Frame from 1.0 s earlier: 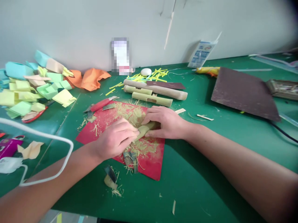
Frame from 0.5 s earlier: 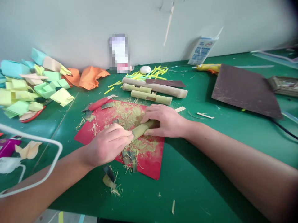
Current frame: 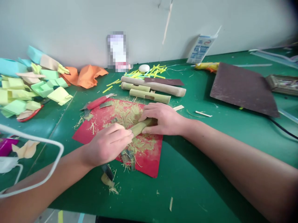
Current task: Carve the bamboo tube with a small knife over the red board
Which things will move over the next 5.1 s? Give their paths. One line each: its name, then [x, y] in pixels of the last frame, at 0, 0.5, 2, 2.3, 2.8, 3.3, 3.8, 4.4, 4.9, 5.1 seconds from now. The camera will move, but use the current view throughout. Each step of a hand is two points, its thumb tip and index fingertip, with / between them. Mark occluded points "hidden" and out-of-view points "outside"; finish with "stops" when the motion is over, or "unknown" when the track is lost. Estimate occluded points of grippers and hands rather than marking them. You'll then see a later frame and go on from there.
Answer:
left hand: [131, 140]/[137, 137] [133, 140]/[138, 137] [128, 139]/[135, 135] [132, 134]/[140, 132] [128, 135]/[135, 133] [126, 138]/[134, 136] [126, 137]/[132, 135] [138, 132]/[143, 132] [141, 130]/[144, 131] [130, 138]/[137, 137]
right hand: [143, 131]/[142, 123] [142, 131]/[141, 123] [143, 124]/[139, 122] [143, 119]/[140, 121] stops

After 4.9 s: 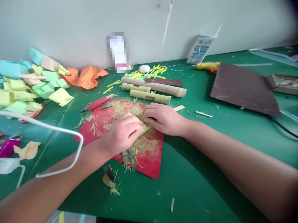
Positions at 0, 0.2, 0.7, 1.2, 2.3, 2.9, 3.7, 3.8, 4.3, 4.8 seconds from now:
small gray knife blade: hidden hidden hidden hidden [136, 128] [136, 127] [131, 134] [131, 135] [133, 132] [136, 129]
left hand: [141, 131]/[145, 132] [130, 139]/[137, 138] [129, 138]/[136, 137] [129, 138]/[136, 137] [134, 134]/[140, 134] [133, 134]/[138, 133] [134, 134]/[139, 134] [130, 138]/[136, 137] [125, 112]/[131, 109] [130, 128]/[137, 126]
right hand: [143, 119]/[146, 123] [144, 120]/[143, 123] [144, 120]/[140, 122] [144, 119]/[140, 122] [144, 120]/[139, 123] [145, 121]/[140, 124] [145, 122]/[138, 124] [145, 122]/[139, 124] [146, 134]/[142, 124] [145, 129]/[145, 120]

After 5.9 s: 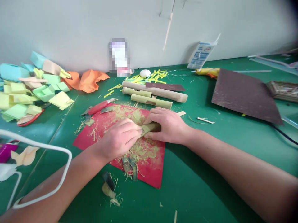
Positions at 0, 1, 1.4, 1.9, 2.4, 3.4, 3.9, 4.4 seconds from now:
small gray knife blade: [142, 131] [135, 132] [135, 133] [130, 128] [126, 123] [130, 136] [134, 136] [133, 133]
left hand: [135, 139]/[141, 138] [131, 131]/[134, 130] [133, 134]/[136, 132] [131, 134]/[136, 131] [126, 126]/[124, 122] [132, 137]/[131, 135] [132, 139]/[137, 136] [130, 140]/[135, 136]

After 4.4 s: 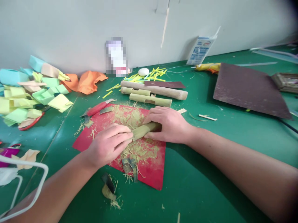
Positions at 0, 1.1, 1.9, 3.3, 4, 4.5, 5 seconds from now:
left hand: [129, 140]/[134, 136] [135, 138]/[140, 136] stops

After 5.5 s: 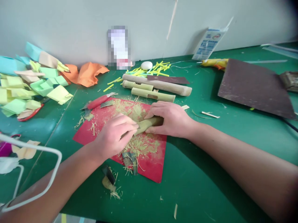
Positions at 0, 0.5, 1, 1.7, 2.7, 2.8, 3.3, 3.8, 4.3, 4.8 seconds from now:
small gray knife blade: hidden hidden hidden [133, 129] [143, 126] [135, 128] [132, 128] [139, 125] [137, 126] [138, 128]

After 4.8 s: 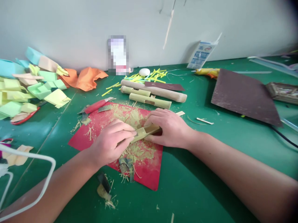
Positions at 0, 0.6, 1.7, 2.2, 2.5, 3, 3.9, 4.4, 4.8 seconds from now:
small gray knife blade: [136, 133] [143, 133] [142, 131] [131, 133] [130, 132] hidden hidden [131, 133] [131, 135]
left hand: [135, 136]/[142, 135] [138, 139]/[144, 139] [138, 135]/[142, 136] [128, 137]/[133, 134] [128, 134]/[133, 132] [126, 133]/[131, 134] [125, 130]/[127, 129] [130, 135]/[130, 129] [130, 136]/[133, 131]

